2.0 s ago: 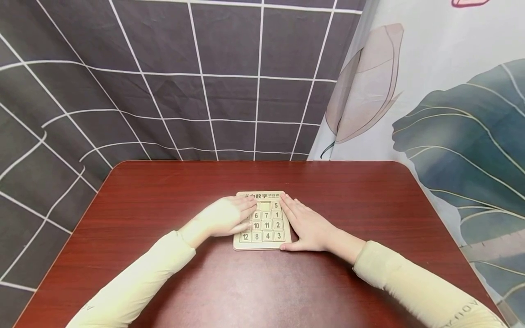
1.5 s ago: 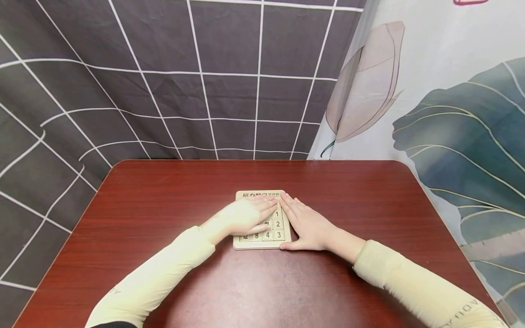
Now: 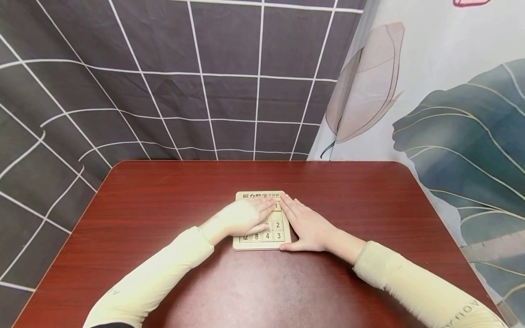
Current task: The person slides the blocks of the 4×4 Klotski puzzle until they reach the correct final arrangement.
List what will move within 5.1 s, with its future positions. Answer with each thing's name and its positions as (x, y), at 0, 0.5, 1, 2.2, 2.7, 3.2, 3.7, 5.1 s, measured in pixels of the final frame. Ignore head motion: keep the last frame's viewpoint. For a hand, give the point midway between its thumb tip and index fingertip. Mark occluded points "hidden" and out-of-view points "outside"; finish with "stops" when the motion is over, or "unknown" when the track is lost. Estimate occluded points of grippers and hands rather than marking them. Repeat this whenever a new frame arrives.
wooden number 2 tile: (278, 225) (278, 225) (277, 220) (277, 215) stops
wooden number 3 tile: (279, 236) (279, 236) (279, 236) (278, 226) stops
wooden number 4 tile: (267, 236) (267, 236) (267, 236) (267, 236) (267, 236) (271, 236) (278, 235) (278, 235)
left hand: (275, 218) (276, 226) (276, 234) (276, 237) (273, 236) (269, 250) (264, 249) (244, 255)

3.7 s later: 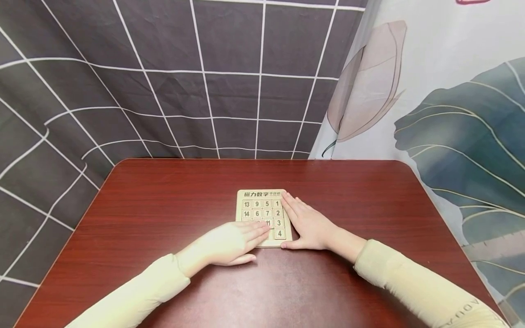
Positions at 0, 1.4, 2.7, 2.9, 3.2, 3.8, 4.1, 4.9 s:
wooden number 15 tile: hidden (247, 223) (246, 233) stops
wooden number 14 tile: (246, 213) (246, 213) (246, 213) (246, 213) (246, 217) (246, 224) (246, 224) hidden
left hand: (266, 247) (245, 253) (245, 238) (245, 226) (245, 231) (249, 216) (248, 221) (259, 215)

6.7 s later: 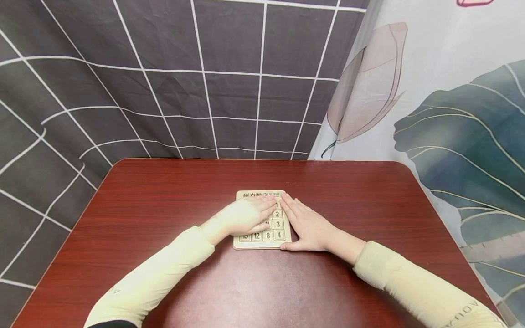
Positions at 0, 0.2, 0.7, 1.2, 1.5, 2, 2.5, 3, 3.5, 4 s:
wooden number 4 tile: (279, 235) (279, 235) (279, 235) (279, 235) (279, 235) (279, 235) (279, 235) (278, 232) (277, 224) (278, 224)
left hand: (276, 217) (274, 217) (268, 219) (276, 223) (276, 217) (274, 234) (274, 225) (278, 245) (277, 234) (265, 245)

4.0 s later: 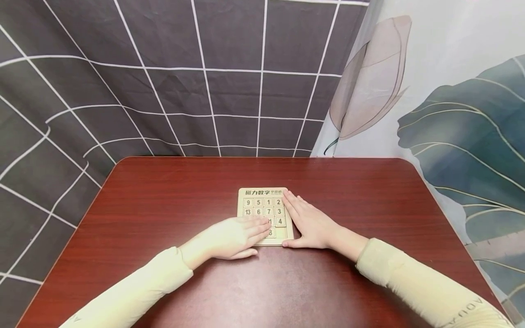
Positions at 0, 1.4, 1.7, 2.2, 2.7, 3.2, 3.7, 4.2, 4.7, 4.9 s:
wooden number 8 tile: (270, 232) (281, 232) stops
wooden number 15 tile: hidden hidden hidden (248, 232) (259, 233) stops
wooden number 14 tile: hidden hidden hidden (248, 222) (248, 222) (248, 223) (247, 232) stops
left hand: (268, 242) (262, 247) (268, 247) (245, 248) (255, 249) (248, 238) (248, 247) (247, 226) (245, 234) (246, 229)

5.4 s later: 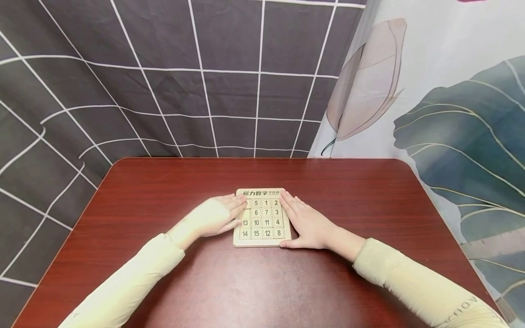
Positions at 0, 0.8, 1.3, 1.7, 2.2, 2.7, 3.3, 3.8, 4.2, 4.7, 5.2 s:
wooden number 5 tile: (256, 203) (255, 203) (245, 204) hidden hidden hidden hidden hidden hidden (246, 204) (246, 204)
wooden number 2 tile: (276, 202) (276, 202) (276, 202) (276, 202) (276, 202) (276, 202) (266, 203) stops
left hand: (246, 213) (256, 215) (247, 215) (261, 213) (260, 215) (267, 215) (267, 216) (275, 223) (276, 216) (274, 225) (275, 230)

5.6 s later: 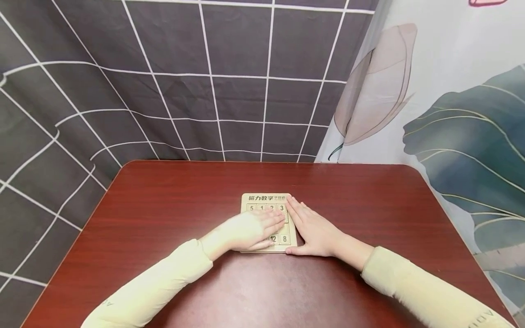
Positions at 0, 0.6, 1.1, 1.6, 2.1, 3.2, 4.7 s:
wooden number 8 tile: (285, 239) (284, 236) (283, 227) stops
wooden number 12 tile: (273, 239) (273, 239) (273, 239) (274, 238) (283, 238) stops
left hand: (282, 235) (284, 249) (280, 238) (271, 250) (281, 251) (267, 251) (249, 244)

